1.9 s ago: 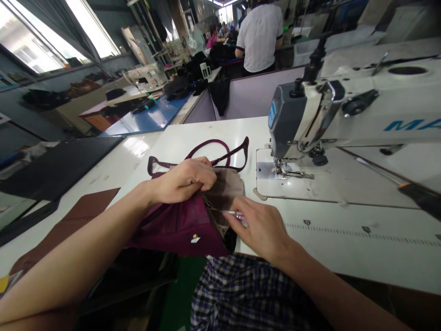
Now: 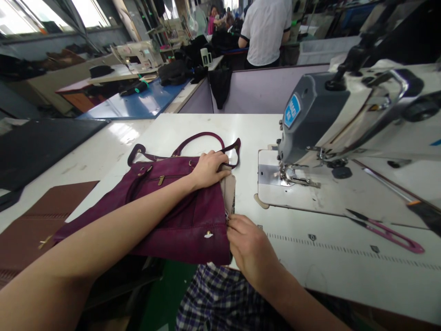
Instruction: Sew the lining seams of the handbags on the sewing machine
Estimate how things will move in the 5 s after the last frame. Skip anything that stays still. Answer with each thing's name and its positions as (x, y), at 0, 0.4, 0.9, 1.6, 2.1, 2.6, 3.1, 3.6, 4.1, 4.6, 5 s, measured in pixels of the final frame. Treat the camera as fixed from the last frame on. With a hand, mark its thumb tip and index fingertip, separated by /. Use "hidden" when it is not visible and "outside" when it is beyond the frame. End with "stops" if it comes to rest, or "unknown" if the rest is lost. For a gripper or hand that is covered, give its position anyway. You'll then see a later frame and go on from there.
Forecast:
purple handbag with beige lining: (169, 213) (169, 213) (169, 213) (198, 201) (223, 204) (226, 208) (224, 204) (222, 202) (205, 220) (207, 234) (204, 231)
left hand: (228, 172)/(226, 167) (231, 177)/(227, 169) (231, 177)/(226, 170) (254, 164)/(247, 162) (275, 171)/(271, 165) (275, 170)/(271, 165) (273, 166)/(271, 163) (255, 179)/(268, 190) (278, 297)/(283, 301) (257, 225)/(253, 214) (252, 229)/(283, 209)
right hand: (230, 231)/(218, 240) (226, 237)/(216, 236) (233, 260)/(219, 243) (262, 240)/(256, 242) (299, 249)/(278, 238) (305, 247)/(285, 237) (305, 242)/(283, 232) (302, 235)/(281, 228) (305, 260)/(276, 243) (315, 270)/(282, 266) (307, 258)/(284, 252)

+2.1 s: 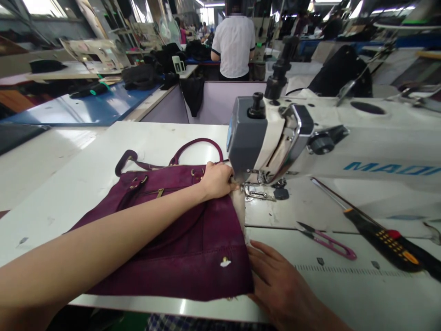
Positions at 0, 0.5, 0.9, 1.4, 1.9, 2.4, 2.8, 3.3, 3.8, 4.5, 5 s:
purple handbag with beige lining: (172, 234) (176, 238) (175, 234) (165, 236) (133, 268) (136, 287) (133, 283) (137, 282) (135, 284) (153, 235) (146, 233)
left hand: (236, 186)/(233, 180) (236, 186)/(233, 180) (235, 182)/(233, 178) (210, 201)/(225, 211) outside (209, 257)/(207, 242) (205, 261)/(238, 233) (219, 256)/(241, 229) (220, 251)/(241, 225) (223, 209)/(238, 195) (206, 327)/(207, 327)
right hand: (247, 285)/(229, 272) (253, 281)/(237, 269) (255, 273)/(235, 263) (251, 266)/(233, 257) (255, 294)/(228, 276) (262, 308)/(230, 309) (254, 296)/(232, 291) (254, 287)/(237, 282) (255, 294)/(238, 282) (246, 236)/(236, 234) (245, 218)/(237, 214)

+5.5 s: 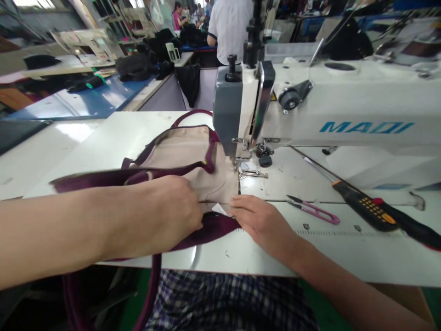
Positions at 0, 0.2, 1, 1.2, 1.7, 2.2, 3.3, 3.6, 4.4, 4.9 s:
purple handbag with beige lining: (165, 184) (146, 216) (162, 208) (164, 201) (167, 181) (150, 197) (157, 197) (162, 183) (157, 202) (166, 208)
left hand: (201, 231)/(185, 239) (209, 235)/(201, 246) (201, 199)/(234, 198) (202, 189)/(231, 192) (205, 170)/(223, 175) (219, 273)/(222, 264) (196, 186)/(231, 178) (204, 182)/(222, 178) (217, 280)/(234, 256) (209, 204)/(232, 190)
right hand: (237, 212)/(227, 213) (242, 214)/(231, 213) (241, 217)/(231, 217) (236, 211)/(227, 209) (232, 193)/(225, 192) (237, 193)/(227, 194) (237, 189)/(228, 189) (239, 188)/(226, 181) (245, 226)/(224, 221) (238, 221)/(224, 224)

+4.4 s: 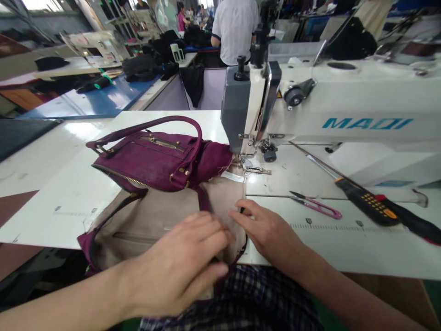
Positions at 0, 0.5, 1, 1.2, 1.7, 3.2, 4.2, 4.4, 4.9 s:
purple handbag with beige lining: (169, 193) (175, 200) (175, 204) (174, 201) (175, 200) (175, 186) (174, 186) (175, 187) (178, 176)
left hand: (225, 264)/(240, 245) (216, 198)/(238, 186) (218, 200)/(242, 182) (218, 200)/(242, 181) (218, 193)/(241, 174) (210, 263)/(229, 224) (204, 242)/(236, 219) (204, 242)/(237, 217) (220, 218)/(237, 206)
right hand: (250, 218)/(230, 214) (244, 214)/(230, 217) (245, 218)/(233, 217) (245, 214)/(234, 213) (244, 209)/(232, 207) (247, 218)/(238, 215) (245, 236)/(234, 234) (243, 237)/(234, 234) (250, 226)/(234, 219)

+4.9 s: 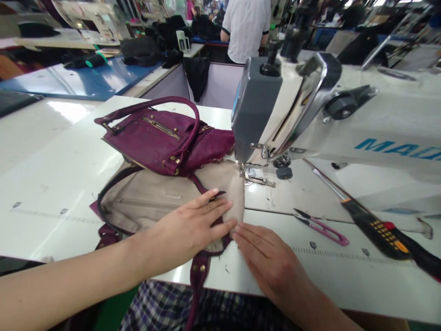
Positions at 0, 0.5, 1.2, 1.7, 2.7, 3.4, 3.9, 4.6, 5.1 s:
purple handbag with beige lining: (171, 181) (174, 169) (185, 145) (184, 137) (75, 226) (73, 258) (121, 245) (134, 229) (132, 232)
left hand: (215, 235)/(236, 222) (216, 221)/(231, 215) (222, 180)/(237, 177) (172, 175)/(169, 162) (136, 225)/(124, 211) (39, 122)/(42, 143) (206, 218)/(197, 209) (222, 185)/(233, 187) (224, 192)/(219, 184)
right hand: (250, 250)/(232, 240) (250, 232)/(232, 220) (252, 209)/(239, 189) (243, 218)/(231, 196) unknown

